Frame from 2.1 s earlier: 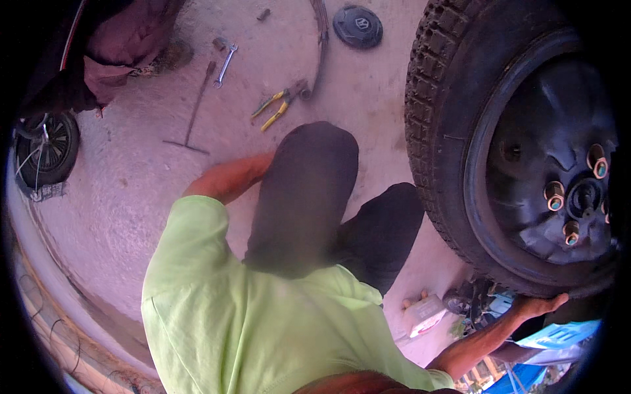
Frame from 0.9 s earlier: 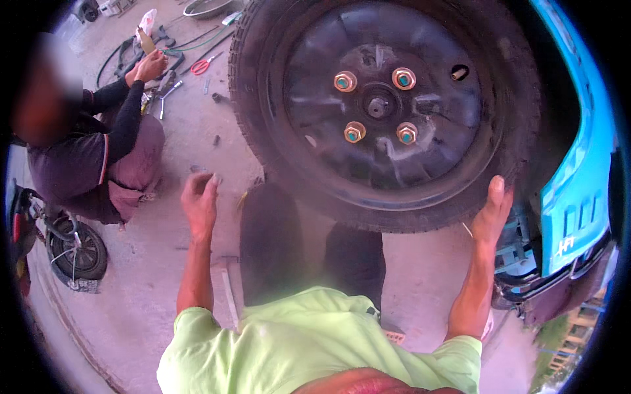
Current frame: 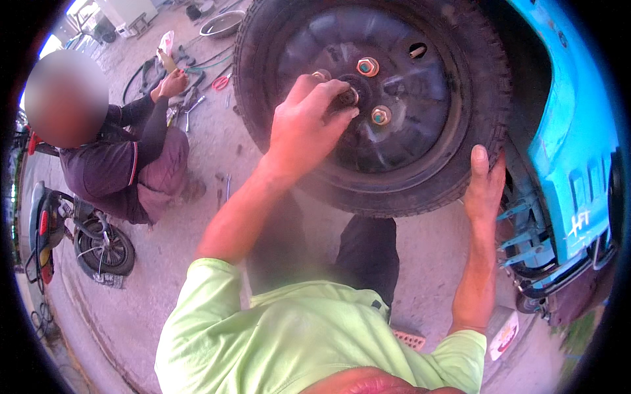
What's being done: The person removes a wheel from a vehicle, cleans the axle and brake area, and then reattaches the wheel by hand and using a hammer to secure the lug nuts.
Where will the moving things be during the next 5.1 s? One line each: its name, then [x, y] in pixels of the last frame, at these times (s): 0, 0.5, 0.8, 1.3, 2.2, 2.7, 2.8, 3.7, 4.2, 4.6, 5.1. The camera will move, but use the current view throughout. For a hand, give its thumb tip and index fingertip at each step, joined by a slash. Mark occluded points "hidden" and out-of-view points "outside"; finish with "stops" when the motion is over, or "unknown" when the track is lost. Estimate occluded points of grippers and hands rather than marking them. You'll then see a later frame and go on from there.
black wheel with tire: [367, 94] [361, 93] [385, 109] [393, 100] [364, 91] stops
castle nut: hidden hidden [298, 211] [308, 187] [349, 94] stops
left hand: [348, 107]/[344, 87] [299, 113]/[287, 95] [276, 182]/[274, 181] [304, 213]/[301, 210] [348, 110]/[335, 84] [354, 103]/[342, 85] [353, 100]/[336, 84] [355, 100]/[329, 82] [346, 109]/[341, 83] [350, 106]/[341, 79] [340, 112]/[336, 87]
right hand: [479, 149]/[489, 129] [481, 146]/[496, 132] [497, 158]/[511, 147] [510, 153]/[518, 150] [474, 151]/[488, 129] stops

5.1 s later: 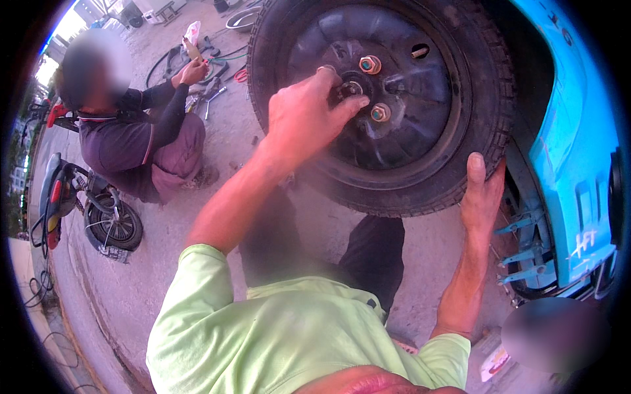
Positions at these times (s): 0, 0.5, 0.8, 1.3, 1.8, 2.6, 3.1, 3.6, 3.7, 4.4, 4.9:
left hand: [345, 109]/[342, 84] [351, 111]/[350, 90] [353, 108]/[338, 92] [355, 115]/[358, 94] [361, 113]/[355, 94] [349, 106]/[347, 79] [353, 111]/[357, 84] [357, 110]/[359, 83] [349, 100]/[347, 72] [354, 109]/[349, 85] [363, 109]/[351, 94]

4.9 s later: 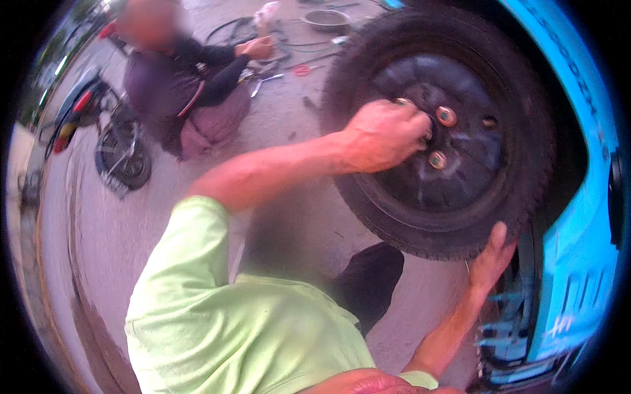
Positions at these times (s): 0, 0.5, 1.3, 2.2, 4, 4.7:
black wheel with tire: [436, 133] [439, 132] [460, 144] [489, 164] [342, 132] [422, 124]
left hand: [420, 148]/[415, 131] [426, 145]/[403, 126] [279, 141]/[273, 133] [248, 263]/[242, 258] [292, 86]/[304, 89] [320, 99]/[335, 105]
right hand: [500, 222]/[514, 216] [504, 223]/[517, 214] [523, 233]/[525, 228] [535, 250]/[528, 226] [345, 337]/[345, 339] [396, 284]/[392, 271]

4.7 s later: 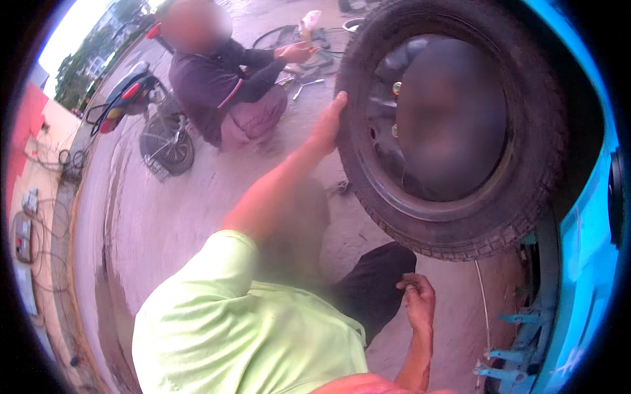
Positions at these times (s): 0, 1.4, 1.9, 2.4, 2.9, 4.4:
black wheel with tire: [446, 123] [453, 136] [423, 124] [437, 128] stops
left hand: [340, 94]/[357, 102] [348, 111]/[351, 124] [341, 138]/[341, 145] [325, 128]/[326, 131] [310, 112]/[304, 105] [291, 104]/[288, 101]
right hand: [408, 292]/[405, 277] [368, 215]/[372, 196] [388, 197]/[397, 188] [396, 180]/[416, 195] [402, 207]/[421, 224] [395, 146]/[412, 154]

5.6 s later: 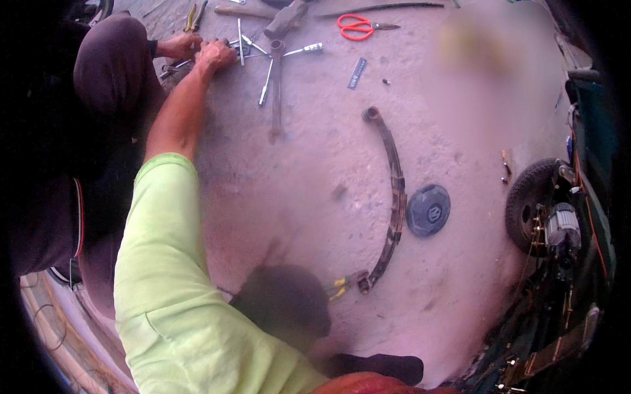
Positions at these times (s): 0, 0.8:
chrome T-handle socket wrench: [233, 44] [261, 136]
left hand: [229, 54]/[223, 47] [289, 183]/[288, 164]
right hand: [475, 379]/[484, 371] outside

